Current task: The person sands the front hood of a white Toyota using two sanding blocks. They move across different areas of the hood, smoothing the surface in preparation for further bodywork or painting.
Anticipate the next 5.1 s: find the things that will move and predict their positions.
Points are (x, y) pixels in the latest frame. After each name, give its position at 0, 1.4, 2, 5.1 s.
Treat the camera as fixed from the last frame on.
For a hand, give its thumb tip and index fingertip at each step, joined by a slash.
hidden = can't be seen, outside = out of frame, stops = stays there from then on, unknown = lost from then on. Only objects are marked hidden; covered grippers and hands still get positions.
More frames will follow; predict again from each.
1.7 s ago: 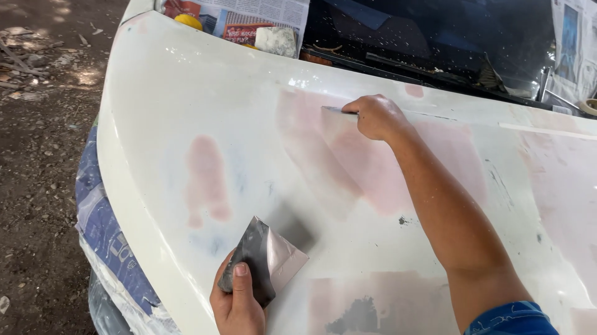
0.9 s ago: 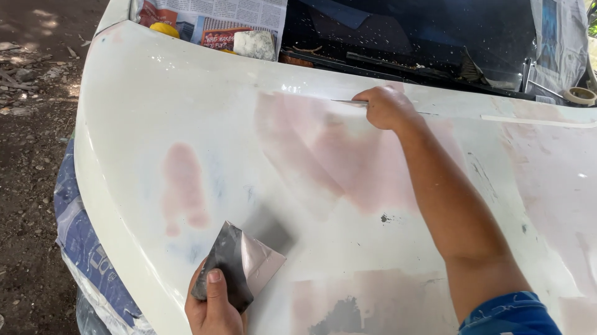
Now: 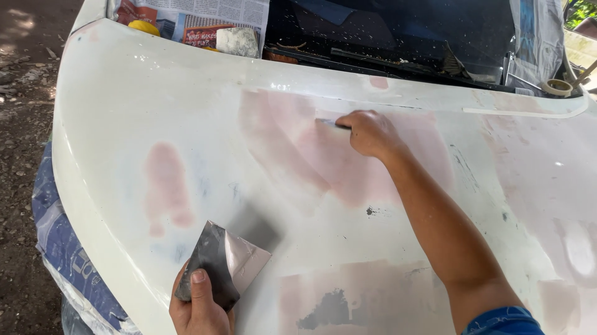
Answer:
dark metal putty spreader: (334, 124) (325, 136) (352, 101) (420, 104)
right hand: (361, 130)/(339, 124) (348, 133)/(327, 129) (375, 109)/(354, 101) (435, 120)/(417, 111)

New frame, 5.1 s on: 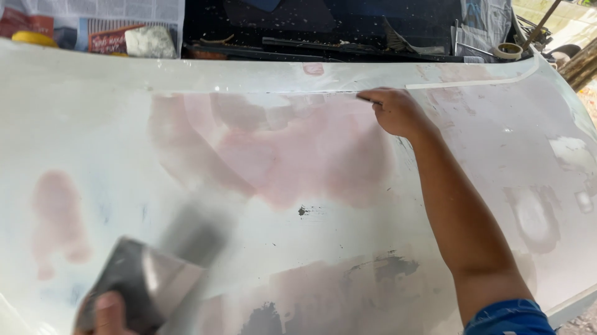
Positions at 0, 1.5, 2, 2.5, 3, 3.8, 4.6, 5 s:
metal putty spreader with pink filler: hidden (223, 224) (224, 222) (337, 208) (413, 231) (381, 245) (283, 227) (286, 222)
dark metal putty spreader: (360, 97) (369, 95) (370, 115) (392, 203) (440, 234) (433, 242) (417, 115) (381, 94)
right hand: (377, 112)/(358, 104) (392, 100)/(369, 93) (396, 122)/(373, 114) (393, 210)/(380, 182) (436, 260)/(429, 235) (446, 257)/(428, 235) (428, 122)/(412, 110) (400, 102)/(378, 91)

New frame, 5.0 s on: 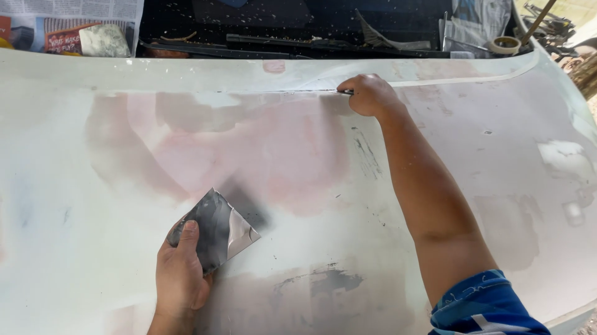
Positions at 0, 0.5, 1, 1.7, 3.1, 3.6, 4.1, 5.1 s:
metal putty spreader with pink filler: (215, 231) (213, 232) (211, 229) (211, 225) outside outside outside outside
dark metal putty spreader: (341, 91) (337, 106) (343, 132) (336, 184) (276, 317) (178, 202) (203, 200) (292, 194)
left hand: (189, 221)/(204, 214) (188, 223)/(202, 216) (186, 221)/(198, 214) (185, 217)/(197, 209) outside/(39, 332) outside outside outside
right hand: (361, 100)/(340, 87) (361, 114)/(337, 106) (368, 140)/(342, 132) (361, 200)/(341, 181) outside (212, 198)/(175, 201) (233, 205)/(195, 211) (325, 204)/(283, 219)

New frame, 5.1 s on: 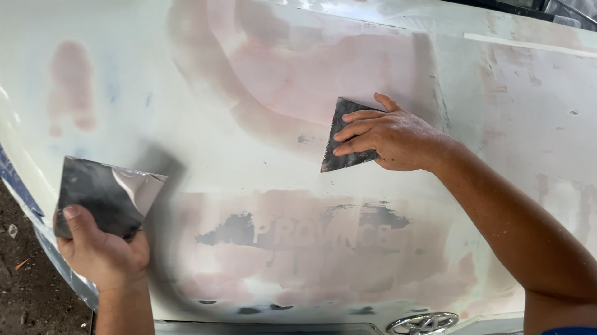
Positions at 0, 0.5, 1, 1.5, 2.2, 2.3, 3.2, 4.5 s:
metal putty spreader with pink filler: (107, 197) (108, 199) (92, 202) (251, 307) outside outside outside outside
dark metal putty spreader: (351, 135) (393, 145) (437, 160) outside outside outside outside outside
left hand: (71, 208)/(67, 190) (73, 212)/(67, 194) (51, 212)/(47, 197) (210, 307)/(228, 305) outside outside outside outside
right hand: (381, 152)/(336, 157) (424, 163)/(377, 166) (468, 176)/(417, 177) outside/(431, 331) outside outside outside outside

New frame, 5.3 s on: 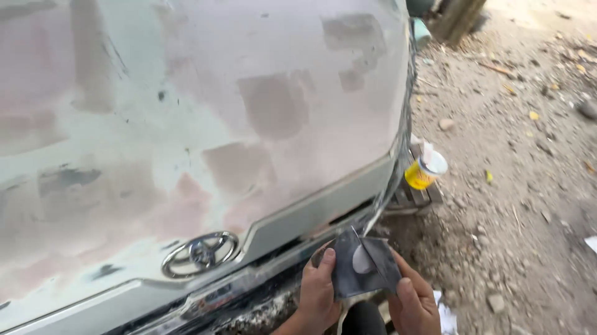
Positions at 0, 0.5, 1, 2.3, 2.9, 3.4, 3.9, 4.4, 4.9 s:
metal putty spreader with pink filler: (349, 265) (426, 135) (370, 73) (278, 47) (264, 43) (260, 56) (260, 55) stops
dark metal putty spreader: (381, 262) (446, 153) (433, 79) hidden outside outside outside outside outside
left hand: (329, 248)/(337, 241) (430, 143)/(427, 126) (363, 79)/(362, 72) (262, 42)/(261, 45) (249, 38)/(251, 41) (246, 52)/(248, 56) (246, 50)/(250, 55) stops
right hand: (408, 277)/(387, 248) (445, 188)/(435, 158) (437, 113)/(423, 77) unknown

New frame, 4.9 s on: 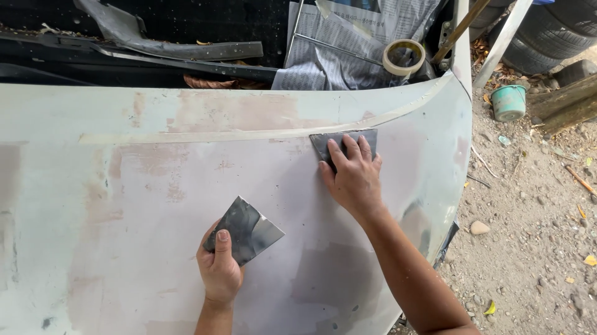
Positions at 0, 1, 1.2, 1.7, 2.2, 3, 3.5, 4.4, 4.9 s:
metal putty spreader with pink filler: (243, 231) (244, 229) (244, 228) (244, 231) (244, 234) (273, 313) outside outside outside
dark metal putty spreader: (343, 148) (319, 157) (314, 158) (299, 159) (289, 160) outside outside outside outside
left hand: (222, 230)/(236, 219) (222, 229)/(236, 216) (222, 228)/(237, 216) (222, 231)/(235, 218) (219, 232)/(237, 218) (254, 302)/(273, 280) outside outside outside
right hand: (324, 166)/(331, 143) (297, 175)/(307, 151) (293, 180)/(302, 156) (276, 182)/(285, 157) (262, 184)/(277, 157) outside outside outside outside

